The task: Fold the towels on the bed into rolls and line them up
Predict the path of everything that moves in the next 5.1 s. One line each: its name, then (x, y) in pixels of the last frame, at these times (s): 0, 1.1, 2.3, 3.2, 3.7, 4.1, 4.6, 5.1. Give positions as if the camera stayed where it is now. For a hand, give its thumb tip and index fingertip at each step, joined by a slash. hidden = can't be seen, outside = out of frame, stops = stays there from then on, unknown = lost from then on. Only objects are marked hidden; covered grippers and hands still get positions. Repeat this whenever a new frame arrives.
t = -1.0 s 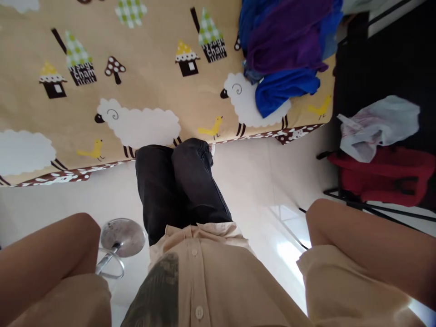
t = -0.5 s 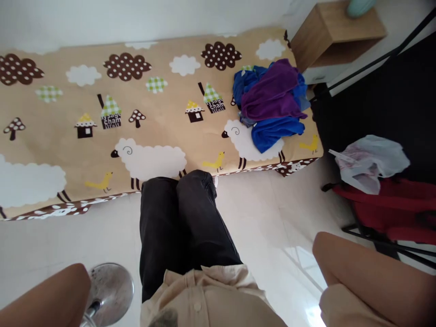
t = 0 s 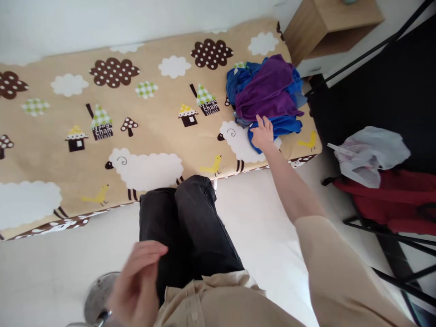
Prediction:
purple towel: (267, 90) (221, 226) (162, 177) (138, 125) (162, 155) (164, 157) (163, 156) (168, 157)
left hand: (162, 268)/(168, 258) outside/(250, 316) outside outside (99, 202)/(105, 197) (108, 201)/(111, 196) (139, 173)/(132, 165) (124, 171)/(118, 162)
right hand: (253, 130)/(250, 131) outside (274, 169)/(273, 165) (232, 104)/(225, 106) (225, 161)/(220, 161) (223, 164)/(218, 162) (178, 159)/(177, 149) (198, 144)/(200, 132)

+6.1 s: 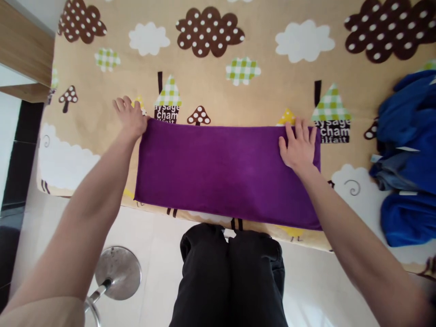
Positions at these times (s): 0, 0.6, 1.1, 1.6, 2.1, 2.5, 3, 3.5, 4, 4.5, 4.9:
purple towel: (228, 173) (230, 171) (226, 167) (228, 169) (225, 168) (224, 168) (223, 168) (198, 137) hidden hidden (265, 169)
left hand: (155, 109)/(141, 106) (150, 130)/(143, 120) (150, 163)/(145, 150) (145, 184)/(140, 180) (161, 215)/(160, 213) (228, 218)/(225, 223) (224, 216)/(220, 228) (32, 154)/(76, 149) unknown
right hand: (280, 138)/(287, 121) (309, 138)/(319, 124) (299, 173)/(305, 156) (304, 173)/(311, 157) (290, 157)/(289, 141) (217, 130)/(220, 124) (215, 118)/(223, 114) outside unknown

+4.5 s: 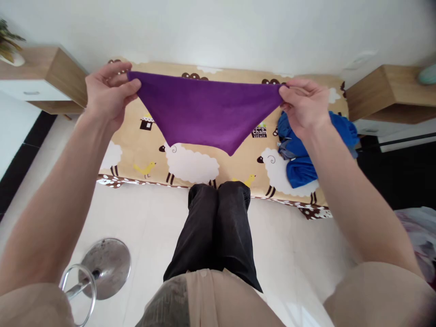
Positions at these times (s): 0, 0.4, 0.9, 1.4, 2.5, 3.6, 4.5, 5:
purple towel: (202, 111) (211, 122) (219, 97) (212, 142) (212, 154) stops
left hand: (141, 85)/(125, 69) (165, 96)/(160, 92) (167, 99)/(160, 95) (184, 166)/(180, 163) (189, 133)/(186, 131) (196, 174)/(198, 165) (181, 172)/(187, 169) (183, 170)/(181, 173)
right hand: (275, 86)/(287, 86) (268, 98)/(278, 95) (271, 105)/(281, 98) (237, 165)/(242, 168) (235, 137)/(239, 138) (224, 177)/(222, 168) (238, 172)/(234, 169) (239, 169)/(239, 171)

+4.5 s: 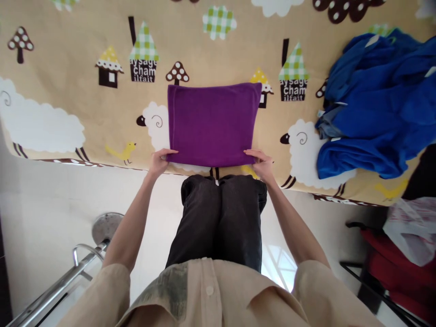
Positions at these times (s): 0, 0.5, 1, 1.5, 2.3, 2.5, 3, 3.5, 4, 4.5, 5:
purple towel: (213, 124) (212, 127) (212, 128) (212, 126) (212, 135) (213, 134) (212, 138) (212, 137) (212, 136) (213, 142) (212, 144)
left hand: (169, 159)/(177, 153) (171, 155)/(170, 158) (176, 159)/(169, 148) (175, 157)/(184, 145) (174, 158)/(175, 155) (172, 156)/(172, 159) (171, 158)/(168, 164) (171, 159)/(168, 159) (178, 161)/(187, 147) (173, 161)/(177, 155) (172, 152)/(168, 160)
right hand: (249, 159)/(244, 155) (250, 155)/(249, 155) (250, 157)/(257, 149) (246, 157)/(236, 149) (250, 160)/(245, 155) (250, 157)/(249, 157) (251, 157)/(252, 165) (251, 157)/(253, 160) (245, 161)/(240, 150) (249, 160)/(247, 156) (252, 154)/(255, 162)

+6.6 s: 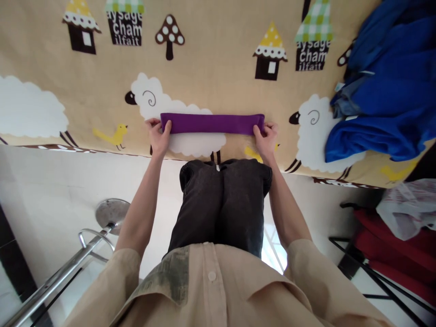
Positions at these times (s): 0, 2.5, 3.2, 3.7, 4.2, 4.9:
purple towel: (213, 124) (19, 57) stops
blue towel: (399, 80) (399, 80) (399, 80) (399, 80) outside (226, 241)
left hand: (168, 121)/(163, 128) outside (185, 213)/(174, 192) (198, 210)/(182, 186) (205, 207)/(189, 184) (195, 295)/(195, 290)
right hand: (255, 124)/(255, 128) (62, 122)/(33, 63) (267, 126)/(279, 115) (398, 118)/(415, 101) outside/(430, 55) (237, 323)/outside

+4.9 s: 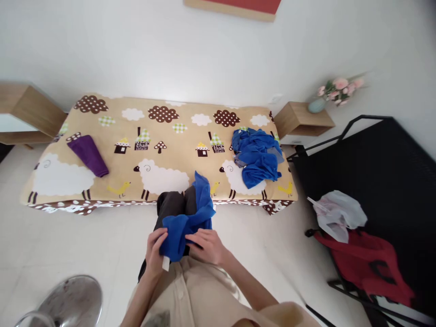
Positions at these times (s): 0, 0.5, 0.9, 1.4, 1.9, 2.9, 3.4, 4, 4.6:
blue towel: (187, 223) (191, 220) (191, 226) (141, 230) (153, 227) (175, 166) (177, 160) (174, 159) (176, 173)
left hand: (166, 242)/(166, 233) (182, 250)/(190, 242) (151, 237)/(166, 226) unknown
right hand: (187, 244)/(182, 238) (191, 246)/(184, 247) (205, 242)/(199, 243) (223, 221)/(214, 218) (239, 231)/(243, 232) (251, 167)/(254, 165) (236, 143)/(237, 142) (224, 173)/(223, 173) (226, 191)/(224, 190)

